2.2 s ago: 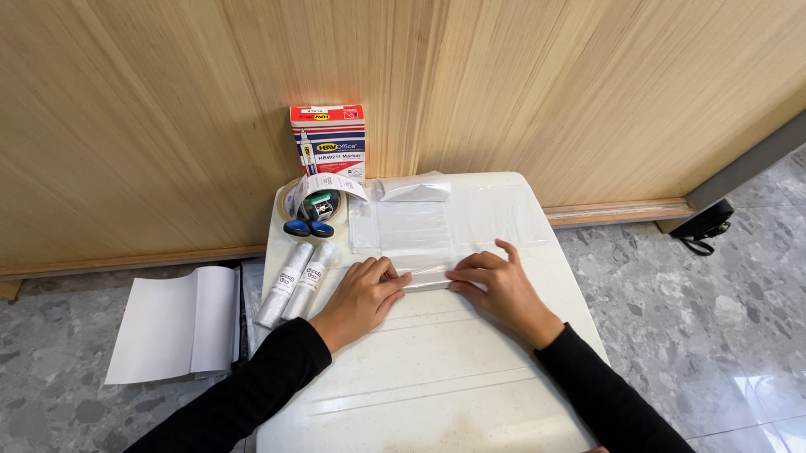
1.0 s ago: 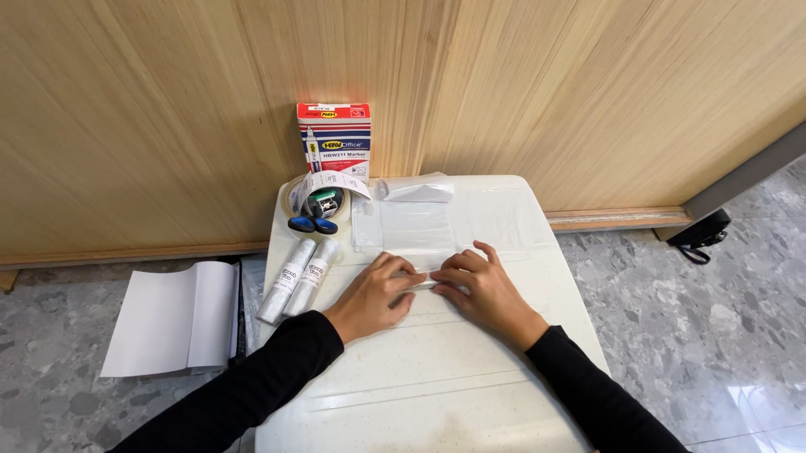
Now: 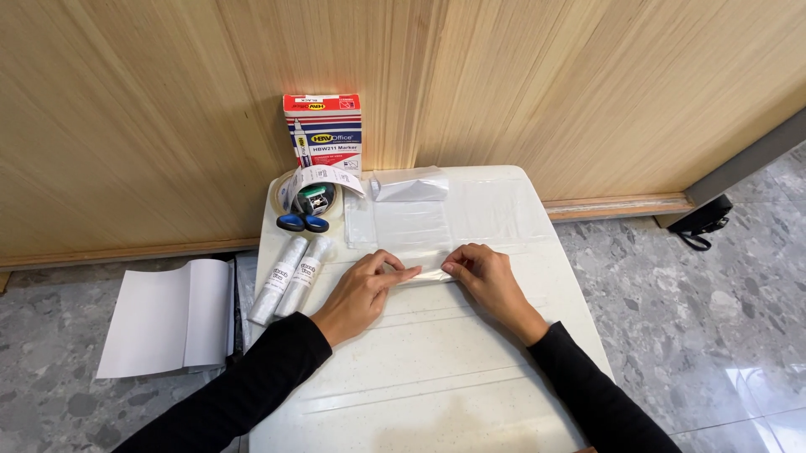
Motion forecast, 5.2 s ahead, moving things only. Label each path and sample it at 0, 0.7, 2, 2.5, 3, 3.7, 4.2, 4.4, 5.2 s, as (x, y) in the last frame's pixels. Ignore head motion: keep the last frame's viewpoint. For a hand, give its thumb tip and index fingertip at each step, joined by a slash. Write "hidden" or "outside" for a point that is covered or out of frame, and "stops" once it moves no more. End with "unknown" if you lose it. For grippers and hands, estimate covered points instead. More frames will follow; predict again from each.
left hand: (386, 282)/(418, 275) (412, 284)/(413, 277) (398, 277)/(411, 266) (404, 285)/(412, 271) (403, 282)/(412, 272) (396, 282)/(404, 265) (388, 281)/(409, 276) (400, 294)/(407, 277) (396, 289)/(406, 278)
right hand: (444, 268)/(447, 271) (428, 281)/(429, 276) (437, 272)/(446, 273) (446, 263)/(456, 268) (428, 280)/(430, 271) (423, 283)/(423, 278) (424, 275)/(426, 278) (426, 273)/(427, 275) (457, 266)/(443, 239)

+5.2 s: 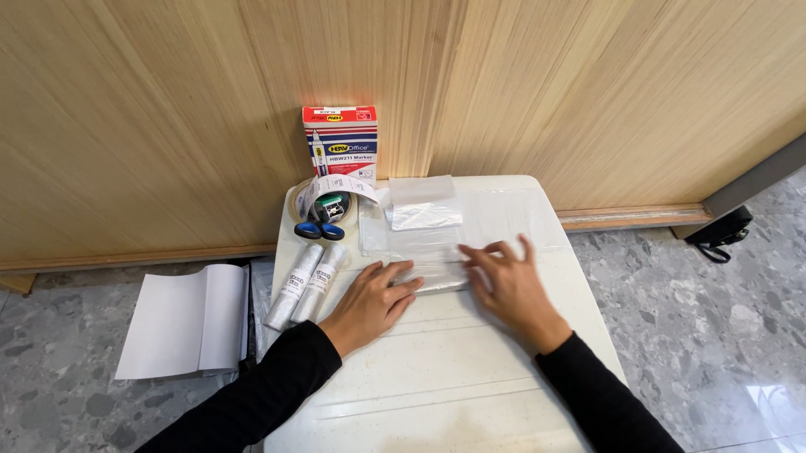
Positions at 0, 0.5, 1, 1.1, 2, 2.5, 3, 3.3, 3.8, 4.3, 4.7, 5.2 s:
left hand: (411, 297)/(422, 286) (415, 298)/(424, 287) (413, 296)/(419, 286) (413, 297)/(416, 289) (401, 291)/(423, 287) (411, 296)/(418, 289) (416, 301)/(420, 292) (415, 308)/(419, 296) (411, 300)/(425, 297) (415, 307)/(420, 291) (412, 305)/(417, 291) (386, 296)/(417, 286)
right hand: (472, 274)/(459, 247) (530, 257)/(537, 261) (472, 287)/(472, 281) (474, 288)/(474, 279) (448, 288)/(445, 285) (444, 296)/(442, 290) (465, 301)/(459, 295) (459, 298)/(459, 296) (460, 295)/(462, 297) (465, 290)/(466, 287) (459, 295)/(462, 289) (455, 297)/(448, 289)

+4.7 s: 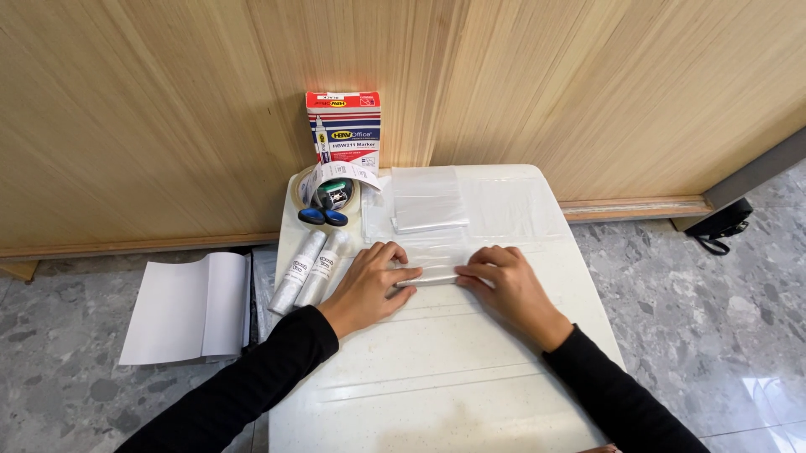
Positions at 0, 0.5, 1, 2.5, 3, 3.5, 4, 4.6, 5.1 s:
left hand: (411, 288)/(417, 275) (385, 280)/(416, 270) (390, 282)/(416, 271) (411, 285)/(422, 275) (417, 302)/(424, 279) (410, 292)/(418, 280) (409, 289)/(417, 281) (405, 291)/(424, 274) (404, 281)/(418, 268)
right hand: (458, 278)/(461, 272) (454, 280)/(447, 272) (458, 280)/(450, 273) (453, 281)/(454, 276) (448, 279)/(448, 271) (444, 292)/(442, 268) (443, 286)/(443, 280) (447, 271)/(448, 269) (483, 270)/(476, 264)

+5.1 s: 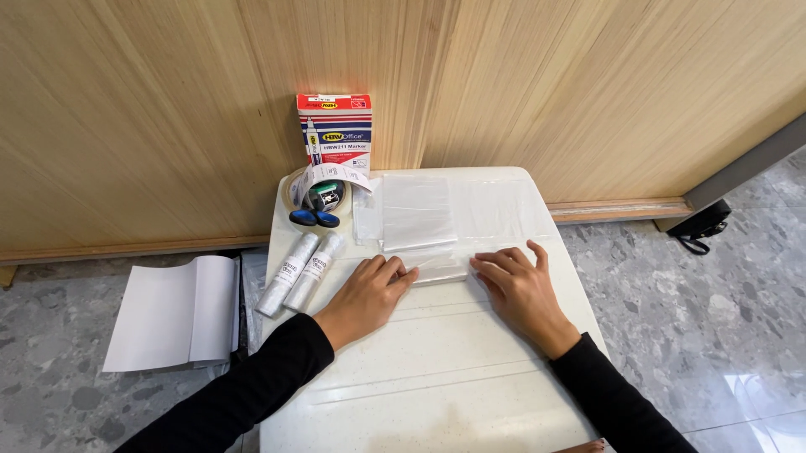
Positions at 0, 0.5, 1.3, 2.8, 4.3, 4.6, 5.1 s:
left hand: (402, 284)/(416, 272) (406, 284)/(415, 275) (419, 288)/(410, 282) (414, 297)/(410, 289) (413, 296)/(418, 278) (419, 288)/(414, 279) (405, 292)/(412, 282)
right hand: (480, 273)/(473, 267) (444, 281)/(447, 275) (435, 288)/(433, 280) (415, 180)/(410, 162) (448, 268)/(449, 265) (430, 286)/(426, 280) (446, 287)/(446, 279)

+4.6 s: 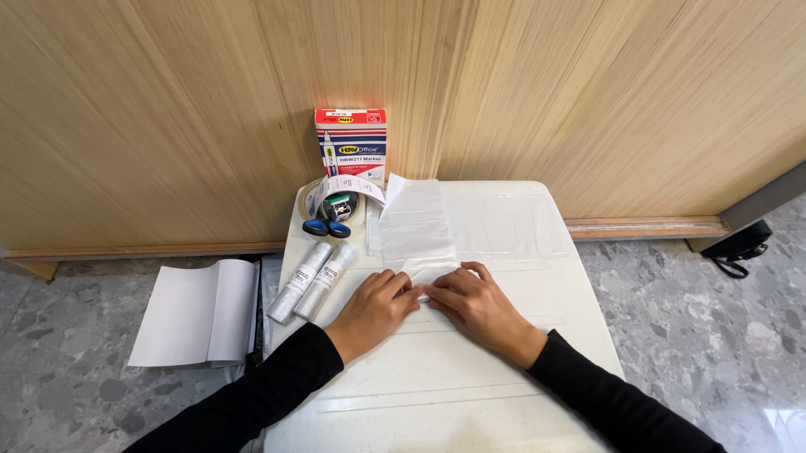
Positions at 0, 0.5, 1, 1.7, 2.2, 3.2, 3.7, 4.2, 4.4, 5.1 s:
clear plastic film strip, partly rolled: (421, 267) (421, 272) (422, 275) (419, 271) (420, 273) (419, 266) (420, 275) (419, 274) (418, 275) (424, 283)
left hand: (423, 302)/(419, 292) (409, 305)/(416, 296) (394, 304)/(421, 299) (414, 305)/(411, 296) (404, 300)/(417, 293) (418, 291)/(414, 286) (397, 300)/(421, 297) (415, 308)/(420, 292) (418, 303)/(418, 292) (420, 311)/(418, 302)
right hand: (433, 301)/(430, 294) (449, 302)/(450, 294) (458, 298)/(463, 296) (432, 303)/(430, 296) (451, 297)/(454, 290) (439, 289)/(441, 285) (443, 296)/(442, 293) (443, 290)/(444, 286) (429, 304)/(429, 300) (427, 248)/(415, 226)

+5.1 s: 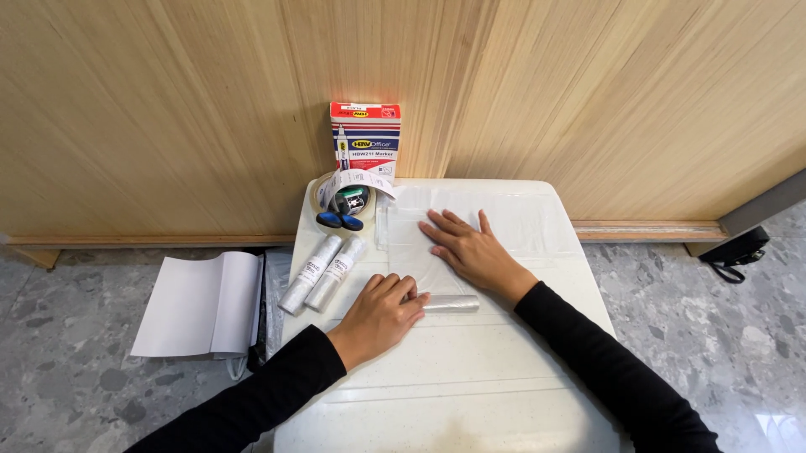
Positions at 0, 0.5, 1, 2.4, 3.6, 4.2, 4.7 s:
left hand: (425, 309)/(423, 301) (420, 313)/(431, 287) (450, 322)/(457, 285) (415, 305)/(421, 293) (422, 297)/(417, 292) (406, 298)/(418, 290) (395, 305)/(420, 301)
right hand: (432, 246)/(421, 225) (485, 337)/(484, 289) (485, 350)/(491, 290) (450, 307)/(449, 303) (459, 301)/(459, 292) (448, 297)/(449, 292) (452, 297)/(456, 296)

